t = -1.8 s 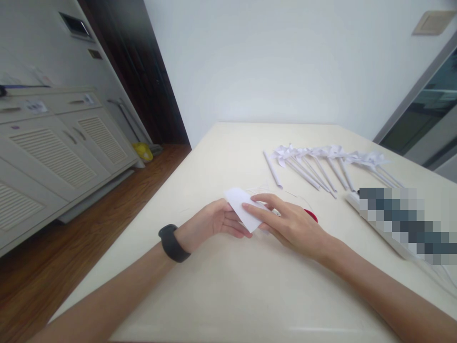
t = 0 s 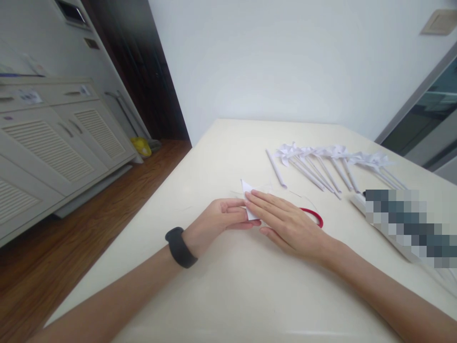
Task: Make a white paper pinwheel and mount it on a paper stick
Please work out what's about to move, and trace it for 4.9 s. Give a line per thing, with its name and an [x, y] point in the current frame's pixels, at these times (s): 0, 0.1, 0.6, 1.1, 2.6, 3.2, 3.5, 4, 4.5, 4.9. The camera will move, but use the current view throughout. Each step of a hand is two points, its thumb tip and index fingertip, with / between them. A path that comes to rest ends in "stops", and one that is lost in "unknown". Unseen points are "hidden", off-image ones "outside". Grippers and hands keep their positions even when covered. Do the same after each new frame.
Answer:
folded white paper: [251, 202] [251, 203] [251, 201] [261, 208] [273, 208] [273, 209] [274, 209] [272, 210] [272, 211] [276, 215]
left hand: [256, 217]/[263, 206] [255, 217]/[262, 205] [254, 214]/[263, 209] [257, 224]/[263, 214] [264, 231]/[261, 232] [261, 232]/[259, 232] [262, 231]/[260, 231] [263, 227]/[259, 229] [260, 225]/[255, 231] [259, 226]/[253, 232]
right hand: [262, 230]/[248, 204] [263, 229]/[248, 204] [263, 230]/[247, 207] [265, 226]/[264, 192] [270, 219]/[270, 216] [271, 219]/[271, 217] [271, 221]/[272, 219] [271, 222]/[268, 218] [270, 218]/[269, 218] [279, 213]/[293, 218]

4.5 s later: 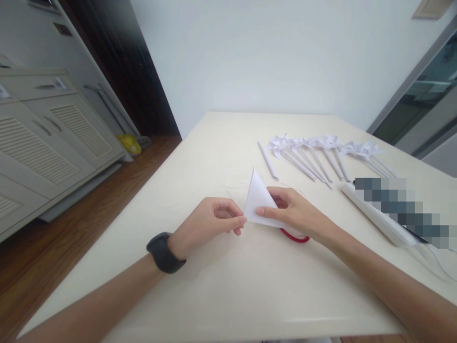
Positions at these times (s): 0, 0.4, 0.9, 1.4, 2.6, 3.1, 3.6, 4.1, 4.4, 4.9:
folded white paper: [260, 204] [265, 208] [258, 198] [251, 189] [261, 202] [267, 218] [268, 222] [274, 229] [277, 237] [274, 232]
left hand: [248, 219]/[243, 225] [247, 220]/[241, 226] [241, 211]/[237, 218] [236, 204]/[233, 211] [245, 217]/[240, 223] [248, 228]/[242, 232] [249, 234]/[242, 237] [251, 237]/[242, 239] [252, 244]/[243, 245] [250, 236]/[242, 239]
right hand: [258, 211]/[258, 211] [266, 206]/[282, 210] [272, 197]/[276, 208] [271, 195]/[276, 210] [266, 205]/[261, 209] [266, 207]/[264, 209] [267, 201]/[274, 202] [273, 189]/[284, 203] [272, 190]/[276, 203] [277, 187]/[280, 200]

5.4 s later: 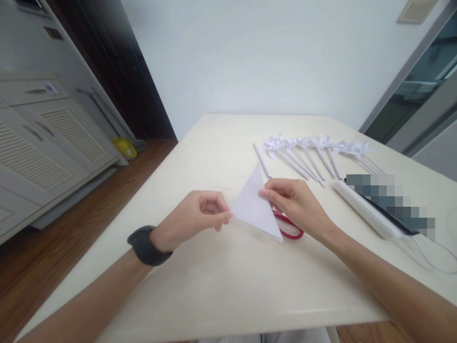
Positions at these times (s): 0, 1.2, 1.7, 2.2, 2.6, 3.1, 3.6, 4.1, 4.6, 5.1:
folded white paper: [256, 207] [261, 218] [260, 218] [257, 215] [252, 210] [255, 198] [247, 201] [249, 234] [251, 236] [248, 233]
left hand: [234, 215]/[227, 220] [221, 212]/[226, 214] [231, 204]/[232, 204] [238, 209]/[239, 217] [235, 209]/[231, 216] [224, 207]/[228, 208] [230, 193]/[232, 181] [246, 227]/[253, 210] [247, 224]/[248, 219] [245, 225]/[251, 218]
right hand: [264, 192]/[274, 207] [269, 183]/[257, 197] [263, 194]/[263, 196] [263, 192]/[263, 195] [265, 189]/[271, 197] [274, 176]/[257, 199] [257, 205]/[257, 193] [249, 215]/[261, 219] [253, 205]/[258, 220] [261, 223]/[245, 227]

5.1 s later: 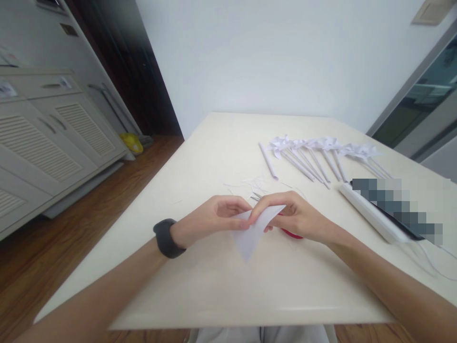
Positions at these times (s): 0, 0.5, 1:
folded white paper: [253, 229] [252, 231] [242, 242]
left hand: [250, 221]/[256, 214] [254, 228]/[257, 218] [253, 219]/[252, 227]
right hand: [266, 220]/[251, 222] [263, 196]/[259, 204] [259, 201]/[263, 212]

